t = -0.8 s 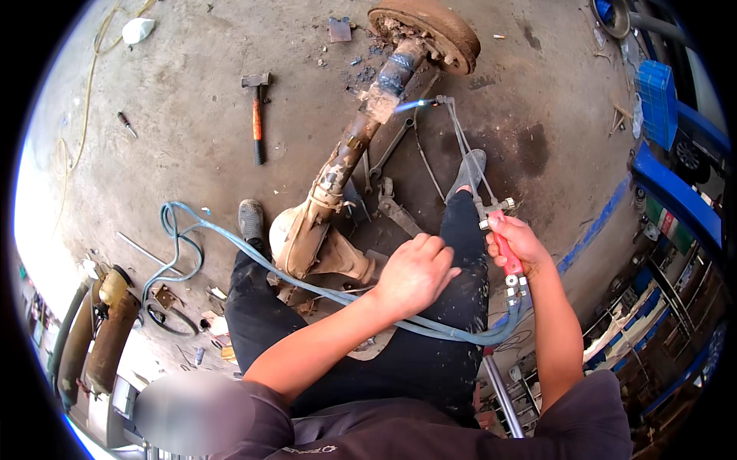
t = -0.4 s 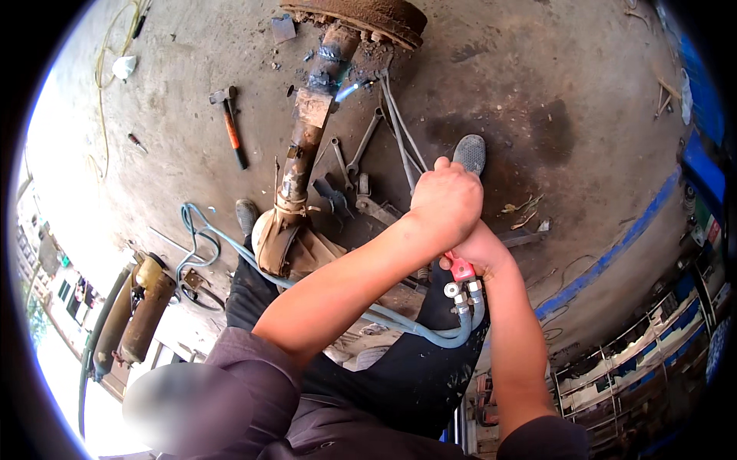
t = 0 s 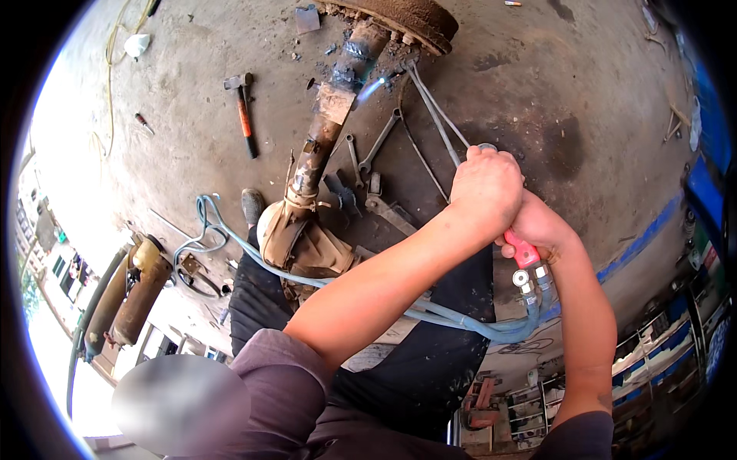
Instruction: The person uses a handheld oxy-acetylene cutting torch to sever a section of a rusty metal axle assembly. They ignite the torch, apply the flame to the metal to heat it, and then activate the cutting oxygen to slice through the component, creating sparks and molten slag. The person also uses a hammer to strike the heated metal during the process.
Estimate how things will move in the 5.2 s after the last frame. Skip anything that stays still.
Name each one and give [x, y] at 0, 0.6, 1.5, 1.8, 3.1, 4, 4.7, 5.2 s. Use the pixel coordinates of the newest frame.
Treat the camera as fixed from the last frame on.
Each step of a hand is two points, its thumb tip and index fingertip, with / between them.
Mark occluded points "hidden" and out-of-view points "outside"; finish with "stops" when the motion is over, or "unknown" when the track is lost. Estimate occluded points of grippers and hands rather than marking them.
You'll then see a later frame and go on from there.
cutting torch with red handle: [488, 184] [471, 171] [470, 206] [546, 112] [576, 13] [513, 159] [488, 166] [475, 146]
blue twin gas hoses: [302, 279] [302, 279] [355, 285] [316, 288] [398, 331] [385, 267] stops
left hand: [517, 179]/[499, 177] [500, 155]/[486, 161] [406, 337]/[411, 292] [375, 314]/[370, 292] [423, 327]/[418, 334] [503, 209]/[494, 214] [521, 177]/[511, 169] [500, 136]/[491, 134]
right hand: [493, 205]/[487, 213] [481, 194]/[479, 208] [472, 234]/[479, 243] [543, 137]/[531, 155] [570, 8]/[549, 15] [515, 176]/[516, 176] [495, 179]/[487, 169] [476, 147]/[471, 147]

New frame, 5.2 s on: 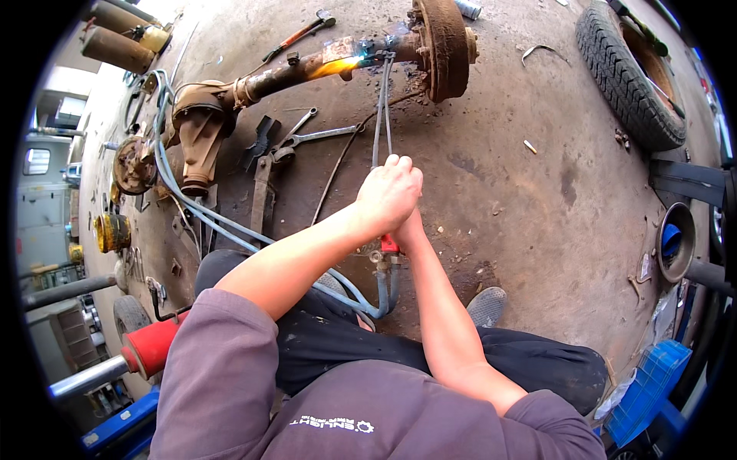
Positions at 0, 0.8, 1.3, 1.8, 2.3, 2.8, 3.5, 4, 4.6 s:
cutting torch with red handle: [386, 184] [402, 178] stops
right hand: [385, 191]/[381, 191] [401, 195]/[392, 200] [399, 194]/[390, 200] [402, 193]/[391, 199] stops

